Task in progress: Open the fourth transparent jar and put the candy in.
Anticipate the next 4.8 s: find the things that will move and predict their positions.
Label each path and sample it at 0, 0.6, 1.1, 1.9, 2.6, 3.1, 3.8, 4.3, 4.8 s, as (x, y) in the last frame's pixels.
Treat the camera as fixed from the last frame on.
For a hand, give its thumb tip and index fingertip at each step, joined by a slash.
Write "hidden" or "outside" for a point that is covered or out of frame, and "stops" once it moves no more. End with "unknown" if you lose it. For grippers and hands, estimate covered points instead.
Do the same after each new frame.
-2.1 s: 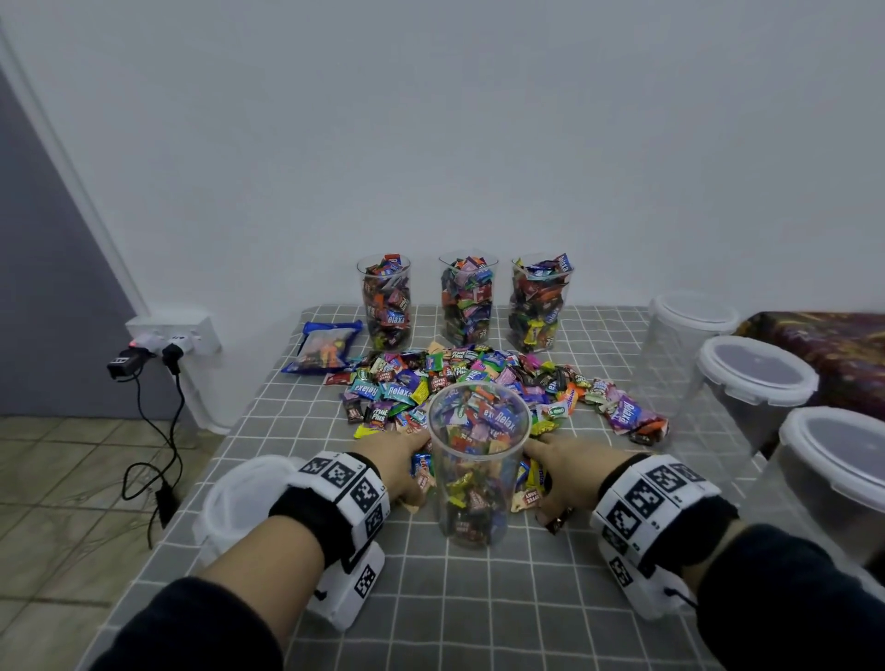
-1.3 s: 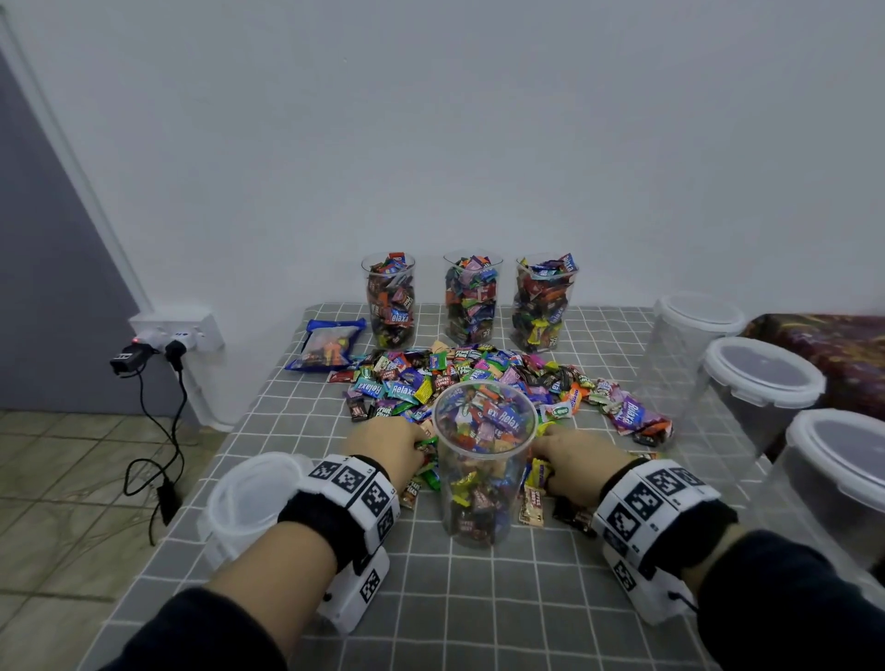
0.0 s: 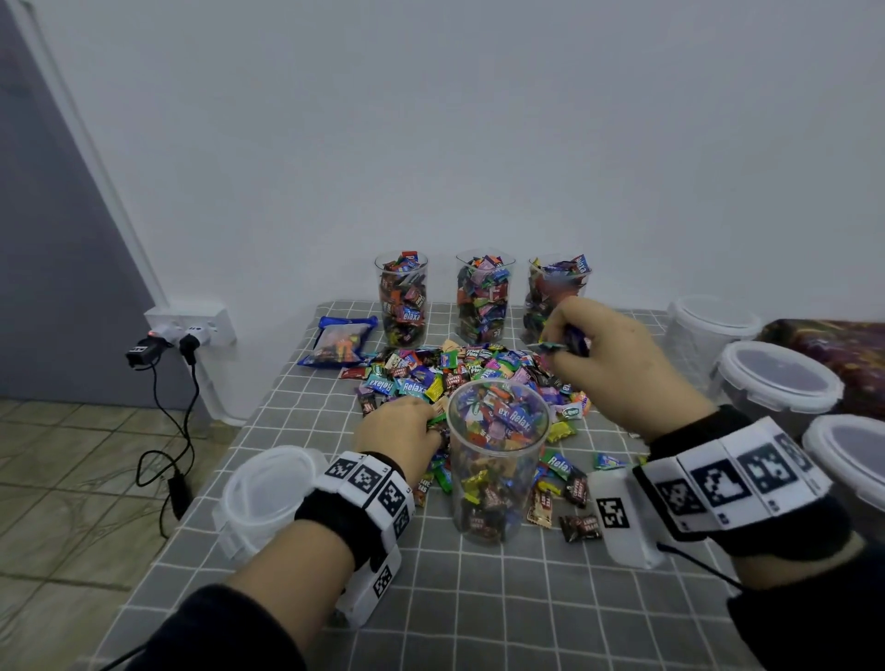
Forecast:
handful of wrapped candies: (564, 342) (512, 402) hidden hidden hidden hidden hidden hidden hidden
handful of candies with green wrapper: hidden hidden hidden (487, 358) (470, 379) hidden hidden hidden hidden
left hand: (439, 415)/(434, 412) (444, 417)/(436, 420) (444, 420)/(435, 422) (487, 370)/(487, 367) (482, 375)/(495, 363) (412, 502)/(397, 518) (429, 432)/(427, 417) (440, 480)/(440, 402) (447, 444)/(443, 431)
right hand: (551, 356)/(552, 349) (481, 407)/(466, 359) (478, 472)/(503, 362) (485, 469)/(501, 385) (498, 479)/(504, 387) (592, 537)/(583, 546) (514, 424)/(518, 400) (486, 482)/(496, 393) (500, 465)/(493, 424)

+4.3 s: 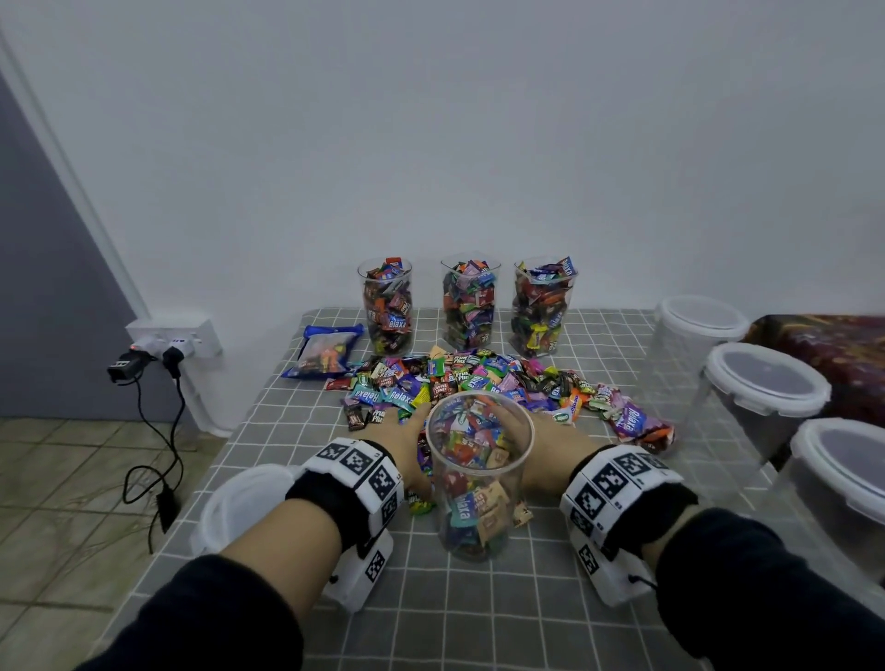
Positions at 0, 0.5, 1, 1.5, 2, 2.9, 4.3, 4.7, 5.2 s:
handful of wrapped candies: hidden hidden hidden hidden (557, 379) (494, 419) hidden hidden hidden
left hand: (428, 492)/(427, 412) (435, 455)/(431, 441) (418, 435)/(412, 445) (416, 431)/(415, 431) (418, 432)/(413, 433) (422, 432)/(416, 434) (503, 410)/(510, 393) (500, 398)/(506, 378) (429, 353)/(407, 337)
right hand: (474, 494)/(483, 400) (488, 476)/(481, 433) (496, 454)/(496, 450) (514, 440)/(516, 441) (534, 378)/(552, 388) (467, 422)/(463, 406) (468, 492)/(487, 402) (471, 492)/(490, 401) (565, 406)/(582, 379)

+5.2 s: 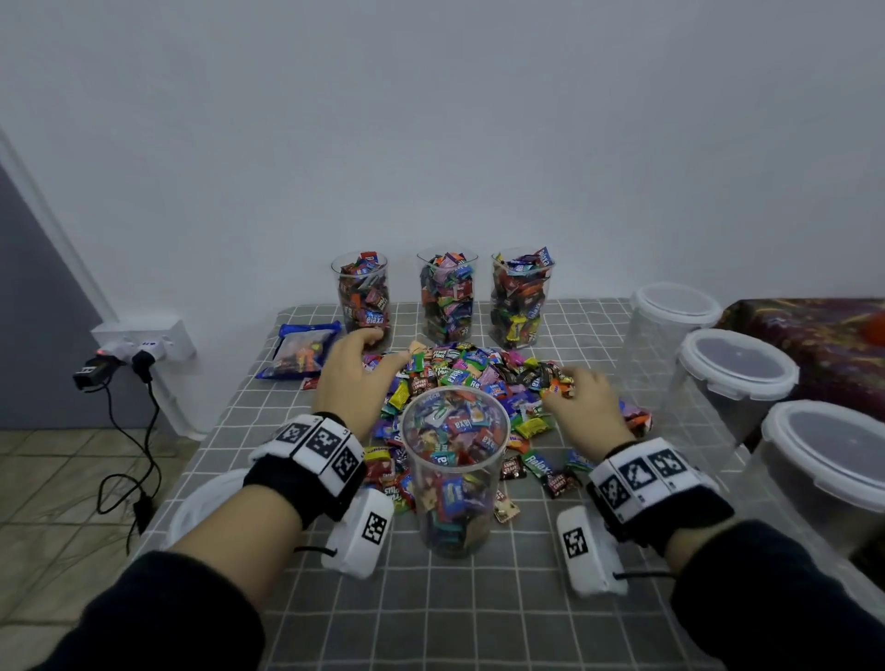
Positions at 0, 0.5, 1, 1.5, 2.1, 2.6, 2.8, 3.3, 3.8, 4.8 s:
handful of candies with purple wrapper: hidden hidden hidden hidden hidden hidden (518, 396) (482, 362) (457, 401) hidden
left hand: (404, 349)/(382, 332) (416, 390)/(371, 368) (441, 441)/(437, 418) (406, 432)/(400, 438) (408, 410)/(395, 430) (408, 404)/(398, 421) (408, 402)/(400, 413) (400, 401)/(392, 413) (399, 400)/(394, 410) (421, 348)/(422, 366)
right hand: (543, 397)/(560, 370) (546, 406)/(585, 389) (452, 452)/(472, 398) (478, 458)/(477, 430) (500, 430)/(499, 433) (516, 409)/(500, 410) (531, 395)/(510, 395) (496, 352)/(468, 352) (455, 389)/(438, 391) (443, 476)/(462, 389)

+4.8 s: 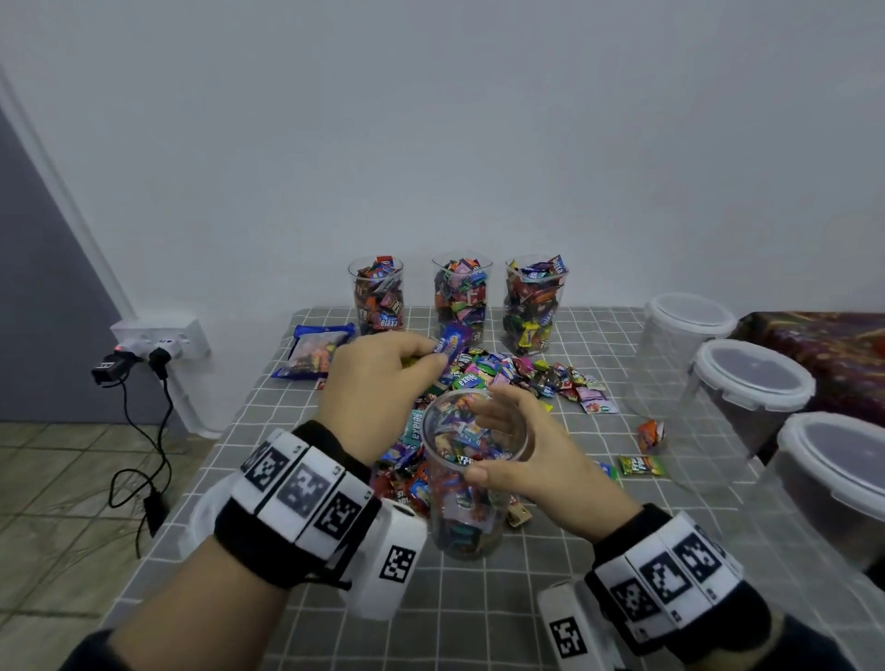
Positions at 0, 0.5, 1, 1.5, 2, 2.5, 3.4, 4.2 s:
handful of candies with blue wrapper: (451, 343) (455, 405) hidden hidden hidden hidden hidden hidden
handful of candies with purple wrapper: hidden hidden hidden hidden hidden hidden (537, 427) (471, 392)
left hand: (442, 350)/(442, 368) (482, 401)/(493, 390) (420, 360)/(415, 319) (417, 458)/(386, 403) (420, 493)/(427, 443) (409, 460)/(405, 464) (416, 423)/(417, 426) (410, 419)/(409, 425)
right hand: (463, 476)/(481, 392) (464, 475)/(475, 394) (464, 478)/(477, 383) (520, 456)/(538, 402) (505, 520)/(504, 430) (518, 482)/(506, 457) (529, 428)/(524, 428) (475, 391)/(463, 381)

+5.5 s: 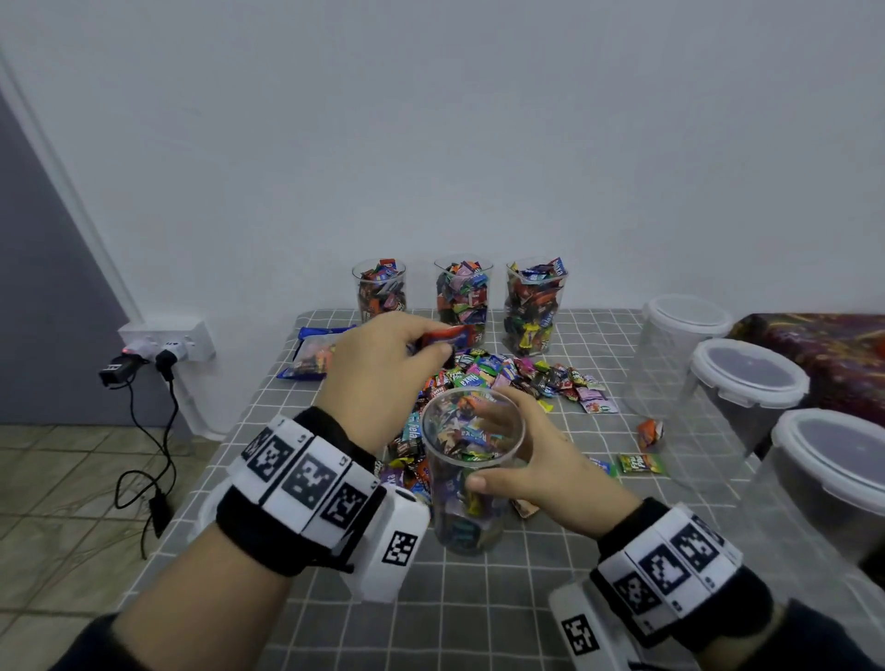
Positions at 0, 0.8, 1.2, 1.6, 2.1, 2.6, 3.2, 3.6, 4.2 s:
handful of candies with orange wrapper: hidden hidden hidden hidden hidden hidden (530, 458) (551, 424) (483, 392)
left hand: (446, 337)/(457, 325) (485, 398)/(499, 365) (419, 361)/(427, 331) (411, 443)/(396, 400) (417, 515)/(415, 436) (409, 471)/(415, 460) (409, 445)/(405, 454) (409, 438)/(406, 444) (415, 438)/(406, 449)
right hand: (464, 484)/(481, 396) (464, 480)/(481, 394) (472, 491)/(483, 399) (540, 495)/(557, 437) (523, 515)/(526, 437) (527, 483)/(505, 461) (542, 461)/(524, 451) (552, 424)/(539, 424) (473, 388)/(450, 383)

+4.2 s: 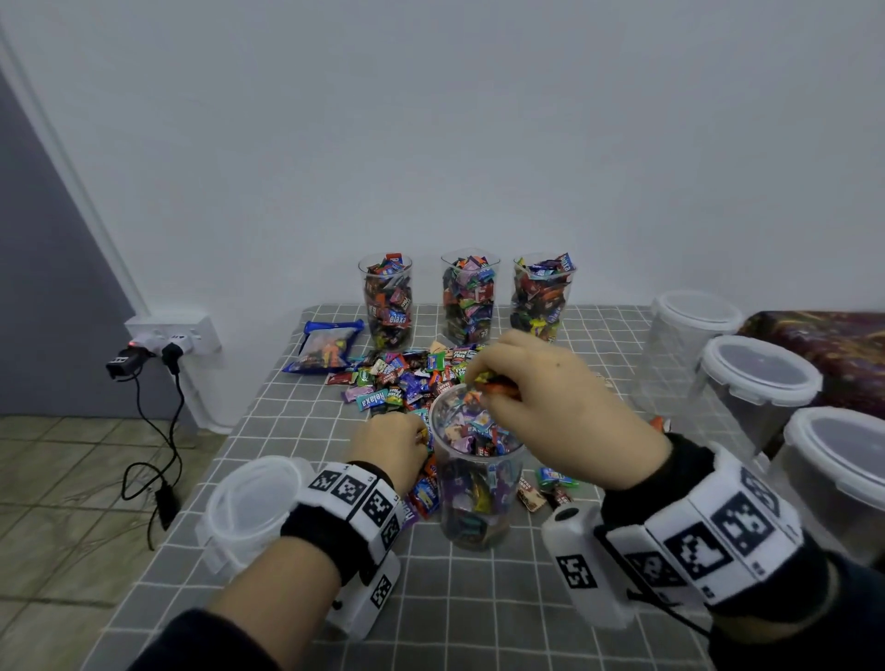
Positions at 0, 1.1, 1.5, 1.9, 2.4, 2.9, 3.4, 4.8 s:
handful of candies with yellow wrapper: (422, 436) (406, 410) (434, 344) (488, 401) (484, 445) stops
left hand: (421, 434)/(412, 444) (407, 404)/(412, 412) (452, 351)/(465, 345) (502, 408)/(524, 391) (437, 357)/(454, 353) (442, 444)/(428, 380) (447, 434)/(448, 375) (439, 406)/(416, 416)
right hand: (482, 383)/(459, 378) (469, 477)/(493, 393) (469, 477)/(493, 396) (474, 477)/(491, 397) (490, 503)/(477, 410) (488, 452)/(497, 377) (474, 441)/(473, 375) (527, 406)/(527, 417)

